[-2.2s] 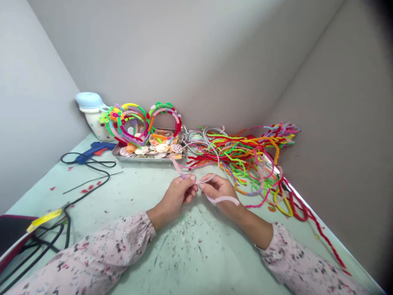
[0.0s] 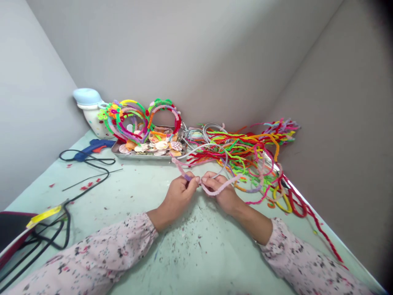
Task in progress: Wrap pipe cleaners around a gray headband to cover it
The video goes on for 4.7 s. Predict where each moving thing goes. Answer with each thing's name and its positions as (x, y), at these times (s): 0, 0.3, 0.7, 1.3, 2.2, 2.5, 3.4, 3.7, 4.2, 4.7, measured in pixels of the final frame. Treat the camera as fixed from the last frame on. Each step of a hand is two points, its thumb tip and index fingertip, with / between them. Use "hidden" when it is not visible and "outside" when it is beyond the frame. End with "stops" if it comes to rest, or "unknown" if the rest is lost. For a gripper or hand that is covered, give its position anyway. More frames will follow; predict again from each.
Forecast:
light pink pipe cleaner: (219, 190) (218, 185) (218, 185) (218, 180) (219, 181) (218, 183) (208, 178) stops
right hand: (202, 178)/(206, 186) (202, 178)/(206, 187) (202, 178)/(205, 187) (204, 180)/(207, 188) (203, 180)/(209, 189) (202, 181)/(208, 189) (202, 180)/(202, 186) (200, 183)/(200, 179) stops

